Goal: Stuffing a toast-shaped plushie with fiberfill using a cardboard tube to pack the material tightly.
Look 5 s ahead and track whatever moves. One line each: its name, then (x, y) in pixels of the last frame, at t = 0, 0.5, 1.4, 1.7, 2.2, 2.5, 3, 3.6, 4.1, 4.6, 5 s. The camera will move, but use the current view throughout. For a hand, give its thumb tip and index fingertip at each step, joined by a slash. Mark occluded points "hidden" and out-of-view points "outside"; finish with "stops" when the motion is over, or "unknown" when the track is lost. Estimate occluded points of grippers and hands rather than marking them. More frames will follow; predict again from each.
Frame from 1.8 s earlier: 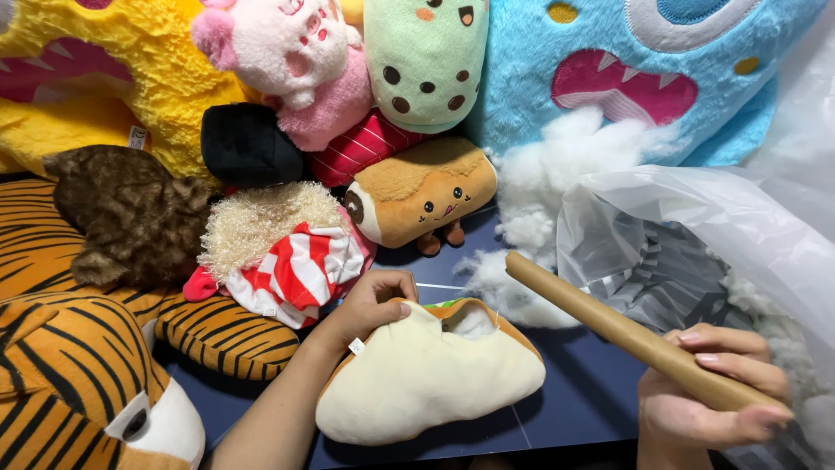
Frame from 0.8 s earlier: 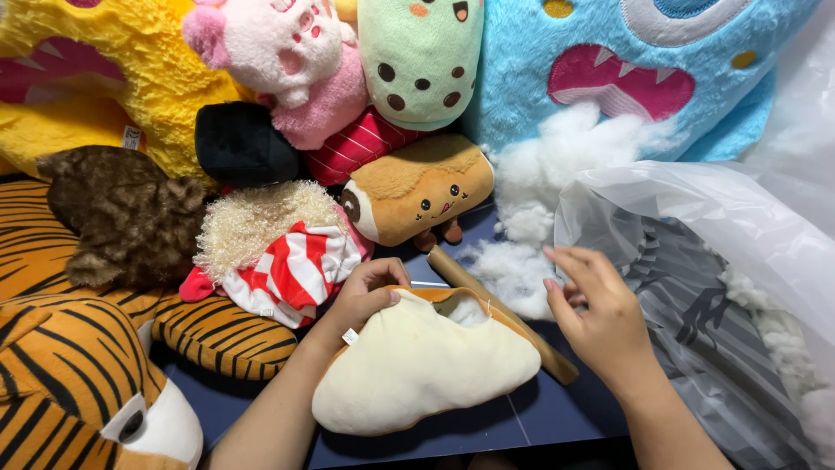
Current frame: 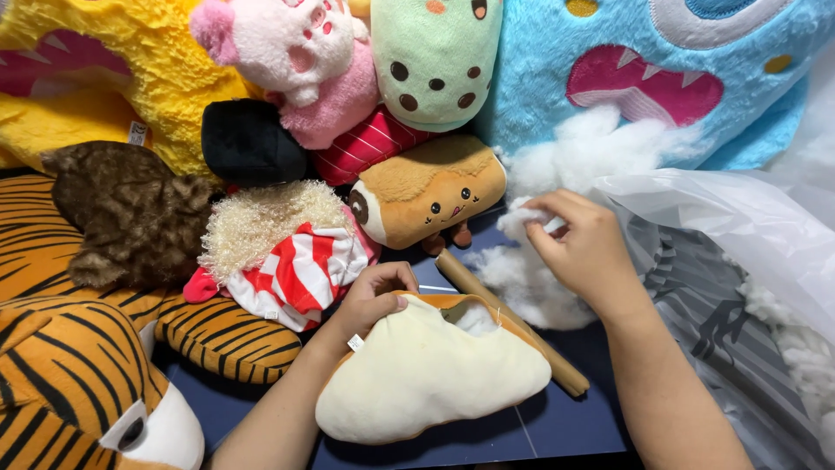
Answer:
brown cardboard tube: (513, 324) (513, 324) (513, 324) (513, 324) (513, 324) (513, 324) (513, 324) (513, 324) (513, 324) (508, 301) (566, 307)
small tuft of white fiberfill: (527, 221) (546, 210) (453, 310) (457, 312) (455, 315) (458, 318) (460, 304) hidden hidden hidden hidden
left hand: (407, 304)/(416, 297) (407, 303)/(414, 296) (407, 300)/(414, 292) (406, 300)/(413, 294) (410, 301)/(415, 294) (413, 304)/(420, 297) (418, 293)/(414, 272) (417, 291)/(417, 291) stops
right hand: (529, 223)/(525, 209) (574, 204)/(578, 194) (464, 343)/(467, 349) (467, 303)/(452, 290) (457, 307)/(450, 278) (470, 327)/(459, 294) (463, 317)/(471, 319) (455, 333)/(473, 335) (457, 322)/(457, 316) (543, 358)/(533, 325) (608, 347)/(598, 314)

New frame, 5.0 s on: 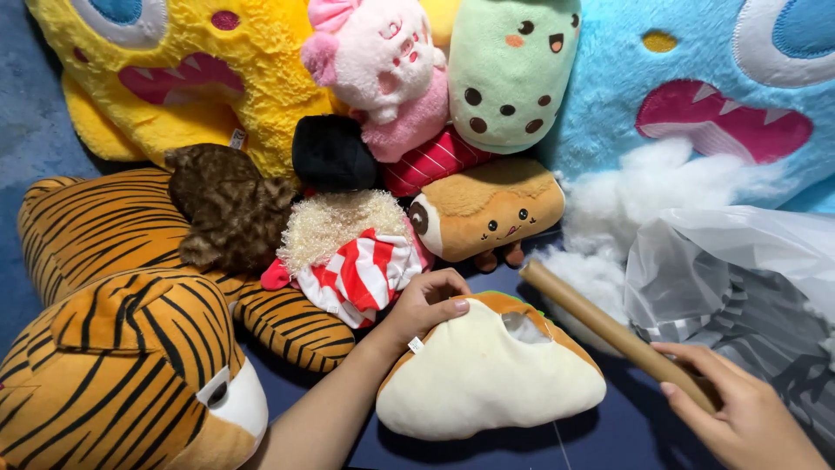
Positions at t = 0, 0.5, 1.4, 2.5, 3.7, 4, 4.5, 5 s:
brown cardboard tube: (620, 337) (628, 371) (591, 385) (600, 392) (626, 363) (600, 362) (596, 358) (605, 355)
left hand: (469, 303)/(468, 300) (471, 307)/(489, 291) (471, 306)/(488, 290) (484, 313)/(478, 302) (479, 304)/(488, 290) (480, 310)/(484, 305) (475, 308)/(479, 306) (475, 306)/(494, 285)
right hand: (664, 384)/(655, 349) (674, 408)/(664, 368) (585, 394)/(569, 384) (587, 406)/(572, 393) (598, 369)/(593, 368) (540, 358)/(564, 368) (550, 356)/(579, 362) (555, 341)/(571, 356)

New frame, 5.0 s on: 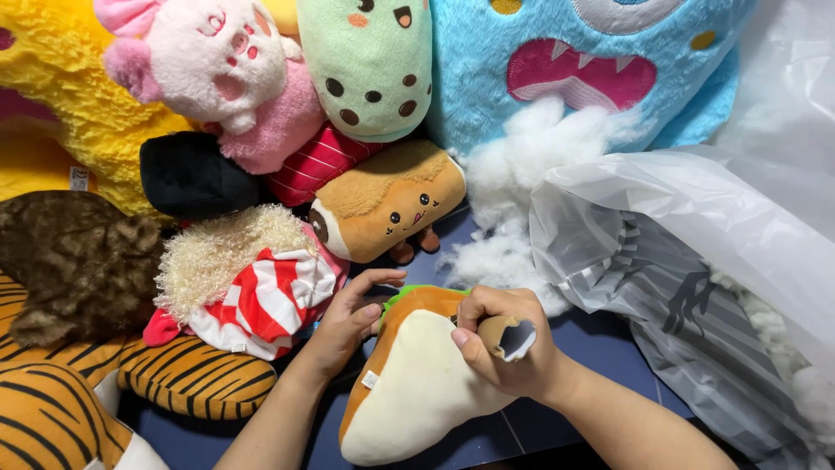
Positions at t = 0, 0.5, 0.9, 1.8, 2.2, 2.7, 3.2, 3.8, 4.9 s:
cream toast-shaped plushie: (420, 376) (418, 371) (406, 384) stops
brown cardboard tube: (498, 334) (531, 373) (512, 400) (494, 299) (500, 294) (487, 308) stops
large clump of white fiberfill: (498, 266) (498, 266) (498, 266) (498, 266) (498, 266) (498, 266) (512, 281) (516, 303) (463, 277)
left hand: (380, 308)/(404, 278) (399, 327)/(406, 293) (369, 340)/(389, 322) stops
right hand: (453, 331)/(475, 339) (490, 374)/(507, 375) (459, 370)/(481, 377) (484, 315)/(481, 318) (512, 326)/(485, 313) (512, 320)/(506, 300) (538, 334)/(546, 341) (528, 364)/(555, 383) (491, 277)/(475, 282)

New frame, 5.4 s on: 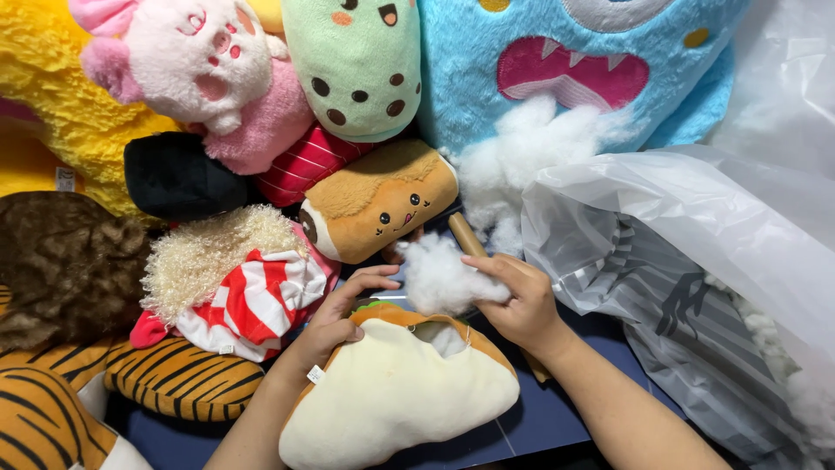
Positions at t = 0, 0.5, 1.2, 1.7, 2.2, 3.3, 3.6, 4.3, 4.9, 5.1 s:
large clump of white fiberfill: (447, 277) (425, 278) (609, 281) (424, 276) (442, 258) (410, 344) (435, 331) (428, 323) (438, 341) hidden
left hand: (358, 334)/(391, 286) (354, 340)/(400, 284) (355, 341)/(398, 266) (360, 341)/(393, 295) (360, 346)/(399, 280) (356, 338)/(383, 283) (360, 340)/(384, 277) (386, 324)/(375, 301) (377, 326)/(377, 296) (379, 326)/(390, 297)
right hand: (471, 282)/(464, 261) (455, 289)/(445, 277) (669, 336)/(694, 316) (446, 288)/(444, 254) (470, 248)/(470, 221) (427, 357)/(424, 356) (469, 327)/(451, 311) (437, 411)/(435, 359) (437, 411)/(443, 357) (430, 414)/(438, 353)

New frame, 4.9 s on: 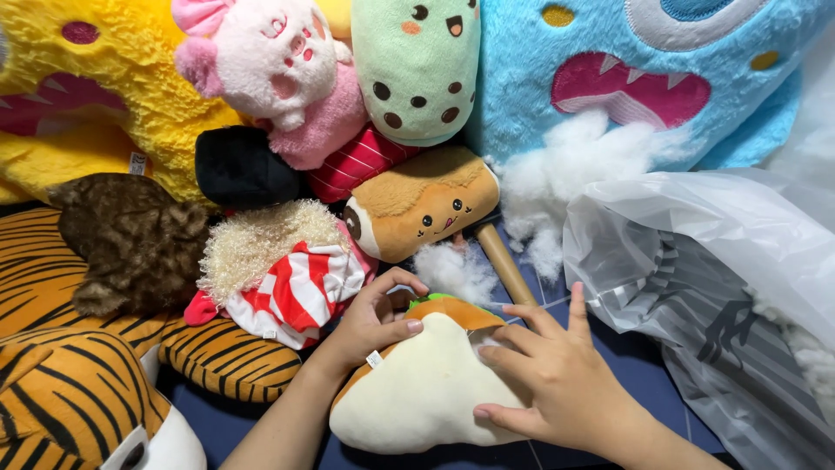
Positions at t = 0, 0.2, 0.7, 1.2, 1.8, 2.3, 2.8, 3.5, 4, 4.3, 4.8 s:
cream toast-shaped plushie: (431, 381) (432, 384) (443, 389) (448, 396) (445, 392) (439, 385) (437, 383) (426, 385) (435, 380) stops
brown cardboard tube: (508, 269) (508, 269) (508, 269) (508, 269) (528, 310) (562, 327) (701, 378) (533, 407) (555, 360) (588, 383) (540, 341)
wispy piece of white fiberfill: (455, 272) (455, 272) (455, 272) (423, 270) (463, 268) stops
left hand: (421, 324)/(422, 295) (425, 324)/(433, 298) (430, 335)/(433, 310) (433, 348)/(437, 326) (425, 340)/(432, 306) (417, 336)/(441, 293) (417, 330)/(436, 294) (422, 328)/(440, 303) (418, 315)/(429, 309) (420, 315)/(430, 308) (410, 306)/(419, 303)
right hand: (476, 413)/(485, 360) (470, 415)/(479, 356) (471, 403)/(495, 371) (427, 280)/(427, 258) (531, 297)/(527, 284) (593, 371)/(597, 328) outside (509, 400)/(527, 416) (530, 347)/(545, 347) (555, 377)/(576, 372) (509, 345)/(527, 349)

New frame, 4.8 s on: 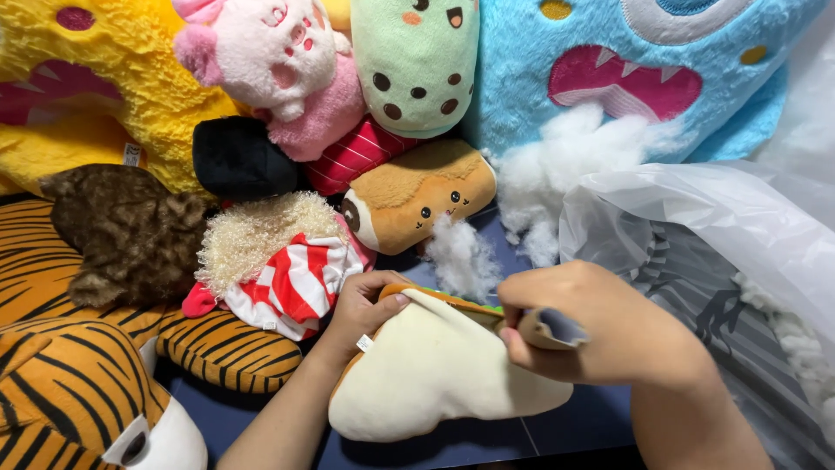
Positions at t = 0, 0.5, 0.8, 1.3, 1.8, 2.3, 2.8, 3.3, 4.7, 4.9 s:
brown cardboard tube: (541, 325) (575, 317) (547, 343) (576, 348) (537, 384) (651, 354) (549, 310) (543, 316) stops
wispy piece of white fiberfill: (462, 257) (462, 257) (462, 257) (462, 257) (462, 257) (462, 257) (462, 257) (462, 257) (459, 267) (462, 278)
left hand: (408, 296)/(417, 293) (428, 307)/(436, 288) (423, 299)/(436, 287) (426, 305)/(416, 281) (437, 307)/(438, 313) (431, 310)/(432, 298) (423, 312)/(431, 305) (422, 311)/(432, 305) (422, 312)/(430, 286) (422, 311)/(430, 287)
right hand: (510, 332)/(527, 335) (586, 329)/(567, 308) (567, 353)/(546, 341) (619, 362)/(596, 348) (548, 398)/(532, 382) (710, 388)/(700, 376) (565, 382)/(557, 334) (528, 304)/(510, 268) (495, 269)/(467, 256) (477, 314)/(463, 294)

